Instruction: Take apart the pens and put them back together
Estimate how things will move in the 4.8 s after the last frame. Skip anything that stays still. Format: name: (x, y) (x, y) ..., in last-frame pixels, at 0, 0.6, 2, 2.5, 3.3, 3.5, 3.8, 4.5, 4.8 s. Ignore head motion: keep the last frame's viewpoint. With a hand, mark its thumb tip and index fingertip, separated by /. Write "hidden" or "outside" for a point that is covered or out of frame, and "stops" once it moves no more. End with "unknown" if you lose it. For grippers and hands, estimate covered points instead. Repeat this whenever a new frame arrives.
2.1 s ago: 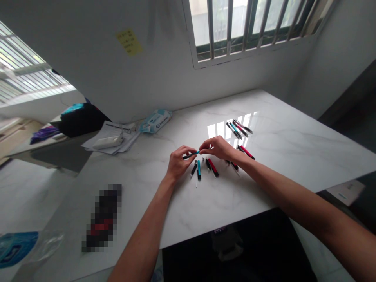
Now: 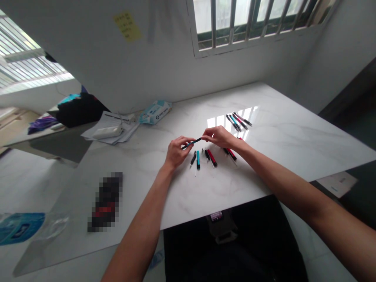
teal and black pen: (193, 143) (195, 140) (197, 142) (196, 143) (193, 140) (191, 141) (190, 144) (225, 120) (230, 121)
left hand: (193, 144)/(196, 141) (194, 140)/(192, 140) (196, 143)/(197, 142) (196, 143)/(197, 142) (194, 143)/(194, 141) (195, 142)/(192, 141) (188, 139)/(187, 138) (176, 138)/(177, 135) (176, 139)/(178, 136)
right hand: (202, 138)/(203, 139) (201, 138)/(199, 138) (200, 140)/(202, 140) (199, 136)/(206, 144) (199, 139)/(198, 138) (198, 139)/(198, 138) (197, 144)/(197, 143) (230, 127)/(229, 124) (232, 126)/(232, 124)

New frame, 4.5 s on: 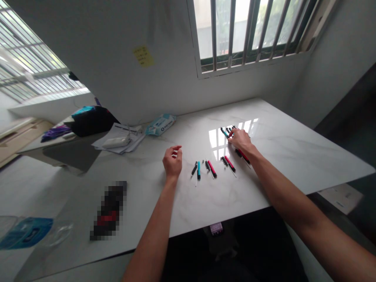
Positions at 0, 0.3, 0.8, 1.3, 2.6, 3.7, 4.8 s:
black pen grip section: (194, 169) (194, 169) (194, 169) (194, 172) (187, 150) (185, 148) (196, 152)
left hand: (180, 149)/(181, 147) (180, 150)/(182, 148) (180, 151)/(183, 148) (182, 151)/(184, 148) (184, 148)/(182, 150) (184, 149)/(182, 151) (195, 154)/(194, 152)
right hand: (230, 139)/(229, 137) (233, 138)/(232, 136) (197, 164)/(195, 155) (195, 171)/(193, 172) (195, 160)/(192, 155) (195, 161)/(194, 163) (198, 146)/(198, 146)

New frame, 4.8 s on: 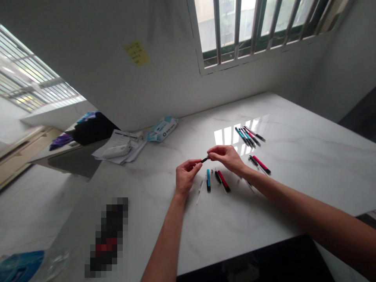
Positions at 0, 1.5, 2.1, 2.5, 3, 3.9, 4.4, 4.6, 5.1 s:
teal pen barrel: (209, 180) (209, 180) (209, 180) (208, 178) (199, 169) (192, 164) (197, 162) (200, 163) (192, 161)
black pen grip section: (204, 160) (204, 162) (198, 161) (188, 158) (195, 159) (186, 158) (193, 164) (197, 164) (190, 160)
left hand: (203, 163)/(202, 161) (204, 164)/(201, 161) (195, 160)/(194, 155) (193, 159)/(187, 154) (199, 163)/(195, 158) (192, 161)/(187, 158) (202, 165)/(198, 160) (205, 167)/(201, 162) (196, 162)/(191, 158)
right hand: (207, 155)/(207, 154) (209, 158)/(211, 163) (202, 170)/(203, 167) (209, 190)/(199, 167) (203, 177)/(191, 158) (198, 191)/(197, 191) (207, 157)/(201, 158) (206, 161)/(200, 160) (202, 182)/(202, 184)

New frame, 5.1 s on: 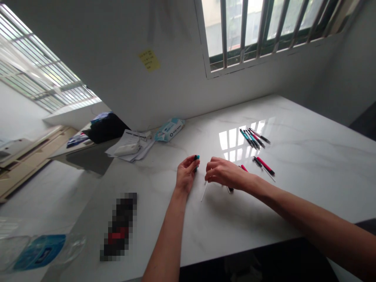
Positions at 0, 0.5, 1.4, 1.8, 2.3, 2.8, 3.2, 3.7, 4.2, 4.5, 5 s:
teal pen barrel: (197, 160) (195, 162) (205, 163) (196, 162) (200, 162) (204, 162) (205, 162) (205, 162) (204, 164) (200, 160) (199, 162)
black pen grip section: (194, 158) (194, 158) (203, 162) (193, 156) (198, 157) (203, 160) (203, 160) (204, 160) (207, 159) (212, 155) (219, 149)
thin ink refill: (204, 192) (197, 201) (214, 150) (194, 149) (204, 150) (211, 154) (211, 154) (212, 154) (209, 152) (207, 151) (209, 155)
left hand: (201, 161)/(196, 156) (199, 160)/(195, 157) (209, 165)/(206, 160) (198, 160)/(195, 156) (203, 161)/(200, 157) (208, 164)/(205, 159) (208, 164)/(205, 159) (209, 164)/(206, 160) (212, 166)/(208, 160) (204, 161)/(201, 158) (204, 161)/(202, 159)
right hand: (206, 179)/(206, 182) (198, 192)/(201, 194) (209, 153)/(208, 155) (205, 176)/(203, 176) (212, 161)/(208, 161) (217, 147)/(218, 141) (215, 150)/(215, 144) (213, 152)/(213, 146) (209, 159)/(208, 156) (221, 139)/(218, 136) (218, 151)/(213, 144)

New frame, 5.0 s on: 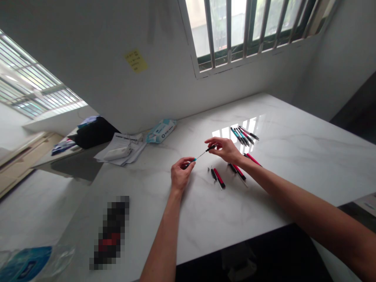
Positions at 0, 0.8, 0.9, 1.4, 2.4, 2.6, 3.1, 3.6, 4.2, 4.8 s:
teal pen barrel: (191, 162) (193, 166) (193, 166) (193, 165) (192, 165) (191, 167) (193, 166) (195, 166) (232, 133) (231, 136)
black pen grip section: (210, 148) (203, 159) (203, 160) (205, 159) (203, 160) (203, 161) (202, 162) (203, 162) (221, 152) (237, 143)
right hand: (209, 151)/(204, 143) (204, 158)/(202, 157) (204, 157)/(202, 156) (204, 159)/(205, 159) (204, 158)/(209, 162) (203, 161)/(206, 160) (202, 158)/(209, 165) (202, 159)/(208, 163) (237, 138)/(239, 138) (214, 178)/(202, 167)

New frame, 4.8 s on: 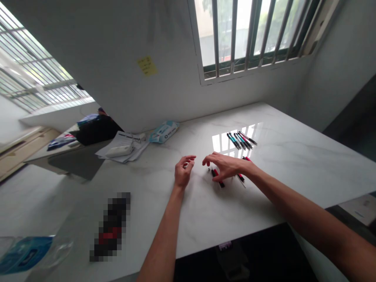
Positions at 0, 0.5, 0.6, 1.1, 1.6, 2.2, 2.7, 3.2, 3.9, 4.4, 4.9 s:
red pen barrel: (220, 179) (220, 179) (220, 179) (220, 179) (220, 179) (220, 179) (220, 179) (220, 179) (220, 179) (213, 168) (198, 163)
black pen grip section: (213, 174) (213, 171) (210, 167) (201, 162) (200, 162) (200, 163) (200, 164) (200, 163) (188, 157) (194, 159) (193, 158)
small metal pen tip: (209, 170) (209, 170) (209, 170) (206, 164) (204, 157) (204, 162) (205, 162) (205, 162) (192, 158) (198, 160) hidden
left hand: (193, 161)/(196, 157) (194, 161)/(196, 157) (195, 160)/(196, 159) (205, 165)/(199, 163) (203, 163)/(200, 162) (205, 165)/(203, 163) (205, 165)/(202, 164) (205, 165)/(202, 164) (195, 159)/(193, 156) (201, 162)/(199, 156) (199, 160)/(197, 156)
right hand: (214, 178)/(204, 167) (216, 178)/(204, 167) (213, 175)/(203, 164) (204, 173)/(199, 160) (205, 162)/(202, 159) (204, 161)/(204, 159) (205, 162)/(205, 162) (204, 163)/(207, 164) (215, 181)/(204, 162) (216, 178)/(201, 162) (205, 173)/(197, 163)

